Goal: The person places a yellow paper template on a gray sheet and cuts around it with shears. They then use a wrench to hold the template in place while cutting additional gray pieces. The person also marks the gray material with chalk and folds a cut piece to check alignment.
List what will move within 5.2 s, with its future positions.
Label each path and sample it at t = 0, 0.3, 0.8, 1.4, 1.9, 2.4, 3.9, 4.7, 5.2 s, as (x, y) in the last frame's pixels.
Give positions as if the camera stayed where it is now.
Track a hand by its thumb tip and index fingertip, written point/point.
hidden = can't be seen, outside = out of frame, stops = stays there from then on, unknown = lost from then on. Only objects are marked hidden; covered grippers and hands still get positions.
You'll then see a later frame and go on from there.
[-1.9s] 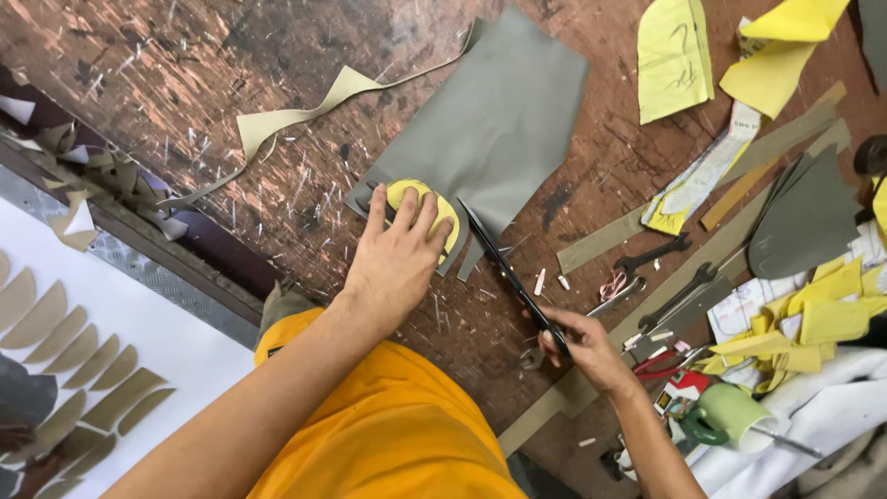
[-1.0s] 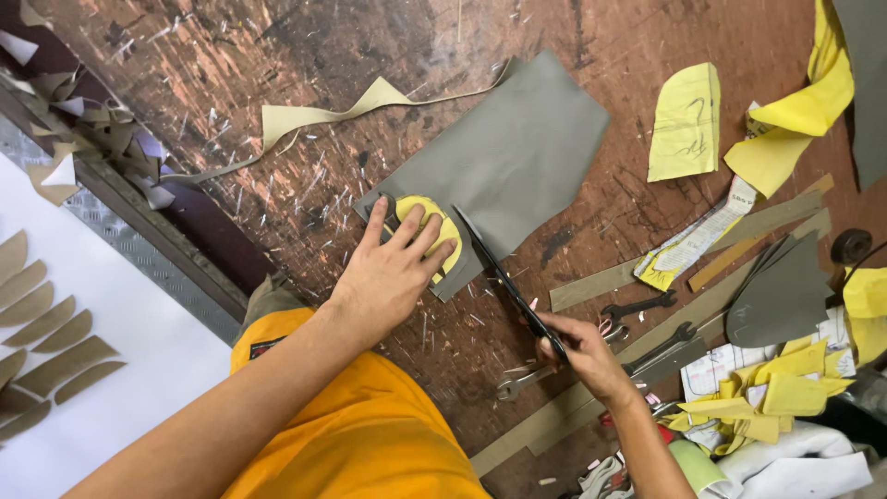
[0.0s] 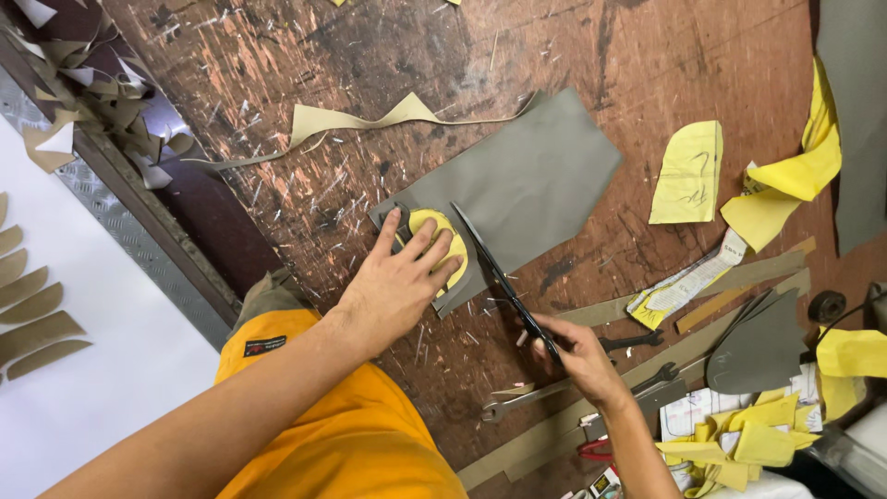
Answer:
black shears: (510, 291) (503, 278) (493, 263) (599, 260) (590, 237) (586, 247) stops
large gray sheet: (520, 184) (520, 184) (520, 184) (520, 184) (520, 184) (520, 184) (520, 184) (520, 184) (557, 192)
left hand: (420, 299)/(457, 256) (420, 298)/(457, 254) (419, 296)/(456, 254) (419, 306)/(460, 258) (334, 222)/(363, 199) (370, 288)/(396, 256) (356, 260)/(368, 225) (434, 190)/(456, 183) (434, 189)/(446, 190)
right hand: (536, 344)/(525, 319) (531, 335)/(519, 313) (520, 318)/(511, 292) (586, 318)/(596, 295) (551, 296)/(572, 277) (418, 267)/(429, 257) (545, 271)/(552, 263) (518, 285)/(520, 272) (503, 293)/(508, 282)

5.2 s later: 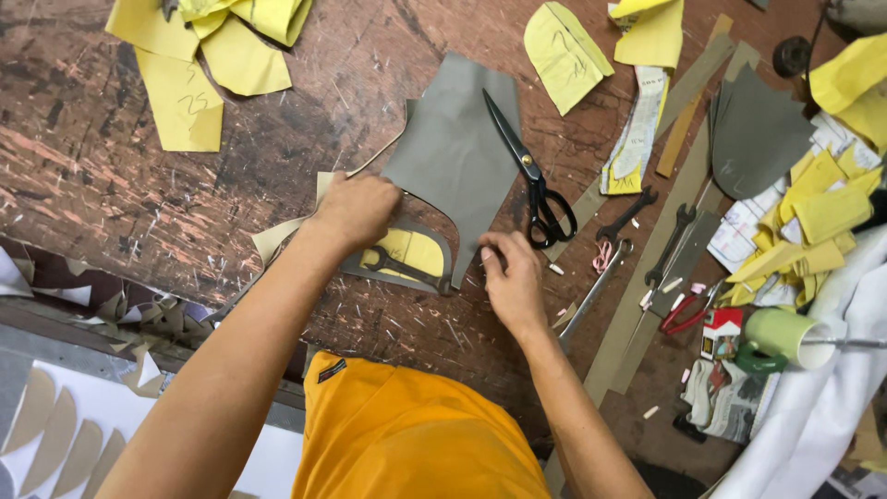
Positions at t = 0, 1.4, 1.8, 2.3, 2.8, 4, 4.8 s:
black shears: (531, 171) (531, 171) (531, 171) (531, 171) (531, 171) (461, 336) (371, 375)
small rounded yellow paper template: (409, 254) (381, 296) (385, 295) (382, 297) (384, 291) (394, 308) (407, 290)
small dark wrench: (407, 270) (392, 283) (390, 283) (376, 279) (371, 279) hidden (416, 268)
small rounded gray piece: (402, 256) (385, 302) (388, 302) (389, 297) (389, 289) (404, 306) (414, 283)
left hand: (378, 213)/(389, 207) (350, 325)/(341, 329) (364, 270)/(345, 260) (347, 295)/(331, 301) (320, 316)/(317, 310) (371, 317)/(419, 299) (397, 304)/(432, 268)
right hand: (484, 249)/(483, 238) (431, 332)/(442, 312) (427, 328)/(434, 315) (440, 278)/(441, 266) (489, 238)/(489, 224) (425, 380)/(426, 372) (321, 411)/(325, 392)

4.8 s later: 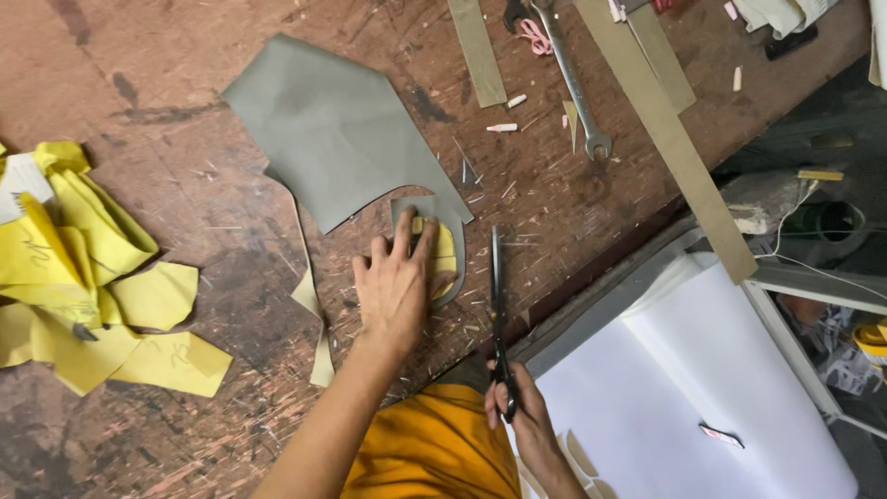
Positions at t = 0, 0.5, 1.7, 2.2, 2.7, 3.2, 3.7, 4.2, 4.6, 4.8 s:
black shears: (499, 326) (498, 330) (485, 344) (490, 340) (495, 334) (501, 327) (508, 311) (515, 302) (520, 292) (525, 285)
small rounded yellow paper template: (435, 256) (422, 243) stops
large gray sheet: (337, 129) (264, 63) (289, 143) stops
left hand: (446, 271)/(431, 219) (319, 107)/(297, 65) (436, 277)/(443, 238) stops
right hand: (499, 386)/(488, 370) (501, 390)/(492, 374) (489, 403)/(478, 388) (497, 399)/(487, 383) (503, 392)/(495, 377) (512, 383)/(504, 370) (528, 366)/(517, 354) (539, 355)/(526, 343) (552, 338)/(538, 328) (559, 332)/(545, 320)

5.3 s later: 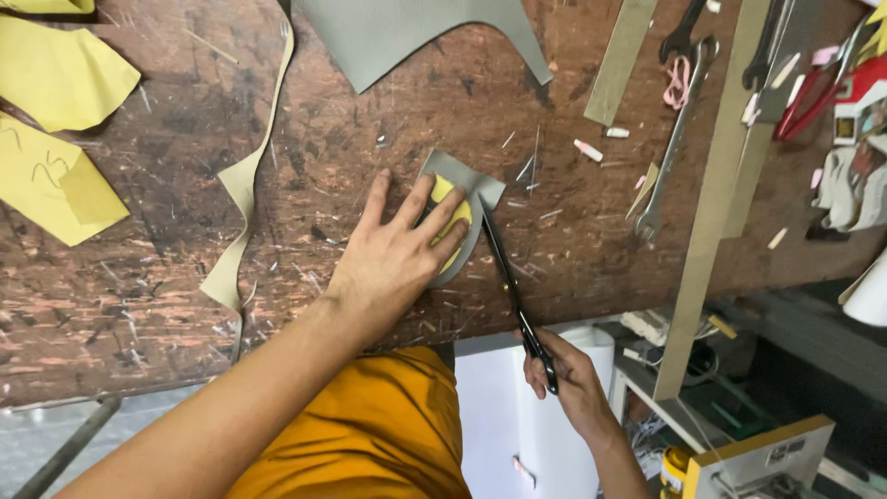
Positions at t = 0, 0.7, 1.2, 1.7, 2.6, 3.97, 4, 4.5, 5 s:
black shears: (516, 297) (533, 275) (548, 260) (545, 259) (547, 241) (593, 206) (589, 214) (554, 275) (538, 269)
left hand: (406, 272)/(465, 219) (427, 259)/(462, 218) (429, 256)/(464, 211) (435, 260)/(465, 214) (430, 263)/(468, 209) (427, 262)/(468, 204) (426, 262)/(467, 202) (429, 247)/(462, 186) (408, 272)/(460, 188)
right hand: (533, 361)/(517, 338) (571, 343)/(547, 310) (591, 319)/(567, 290) (588, 325)/(561, 290) (593, 303)/(568, 274) (628, 272)/(605, 253) (629, 281)/(606, 261) (597, 331)/(571, 313) (569, 330)/(546, 311)

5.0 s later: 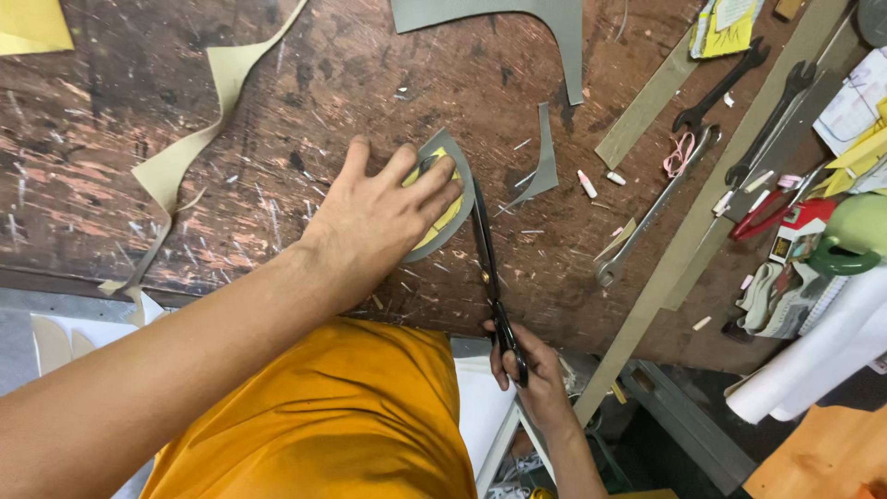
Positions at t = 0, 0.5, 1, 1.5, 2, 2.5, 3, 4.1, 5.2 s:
black shears: (493, 284) (493, 283) (499, 280) (509, 270) (516, 257) (519, 243) (519, 233) (578, 315) (650, 21)
small dark wrench: (424, 169) (424, 169) (424, 169) (424, 169) (424, 169) (424, 169) (424, 169) (424, 169) (440, 185)
thin curved gray offcut: (542, 169) (542, 169) (542, 169) (542, 169) (542, 169) (542, 169) (542, 169) (501, 222) hidden
left hand: (372, 242)/(454, 177) (383, 232)/(459, 174) (373, 243)/(456, 179) (389, 235)/(455, 179) (389, 232)/(456, 181) (391, 228)/(457, 177) (391, 224)/(452, 179) (495, 284)/(519, 264) (387, 184)/(395, 149)
right hand: (506, 351)/(487, 327) (504, 351)/(490, 324) (513, 351)/(502, 320) (525, 340)/(514, 312) (541, 328)/(527, 294) (552, 310)/(533, 279) (550, 298)/(531, 269) (552, 368)/(539, 345) (617, 97)/(647, 55)

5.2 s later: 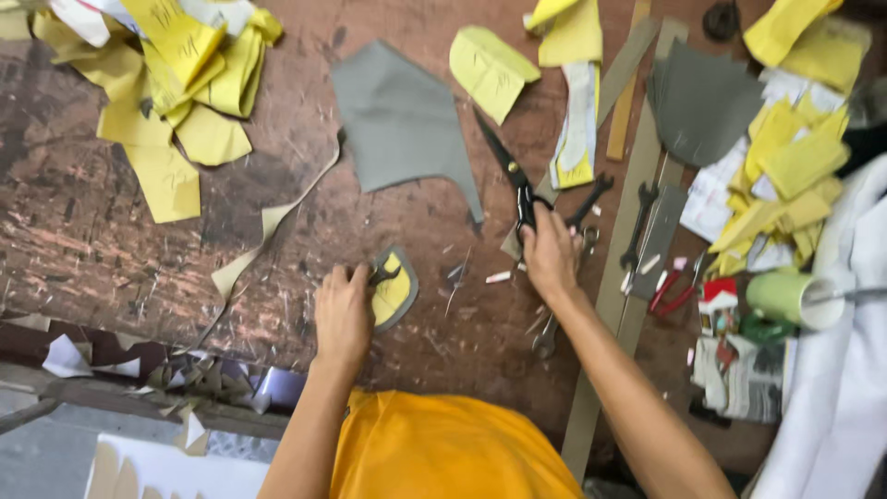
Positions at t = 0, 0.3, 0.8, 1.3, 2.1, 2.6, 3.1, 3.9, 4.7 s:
small rounded yellow paper template: (389, 290) (389, 290) (371, 299) (433, 266) (481, 232) stops
small dark wrench: (378, 274) (349, 257) (293, 250) stops
small rounded gray piece: (392, 288) (392, 288) (374, 299) (403, 283) (400, 277) (410, 271) (425, 318) (458, 340) (450, 333)
left hand: (365, 286)/(370, 264) (340, 274)/(341, 254) (355, 317)/(328, 290) (371, 268)/(360, 243) (370, 292)/(350, 285) (406, 288)/(409, 276) (424, 305)/(421, 286) (457, 330)/(449, 303) (426, 326)/(418, 308)
right hand: (524, 224)/(536, 198) (510, 231)/(516, 207) (403, 294)/(408, 266) (466, 262)/(466, 258) (420, 274)/(435, 252) (417, 314)/(416, 271) (436, 292)/(431, 276) (493, 306)/(483, 294) (494, 325)/(489, 316)

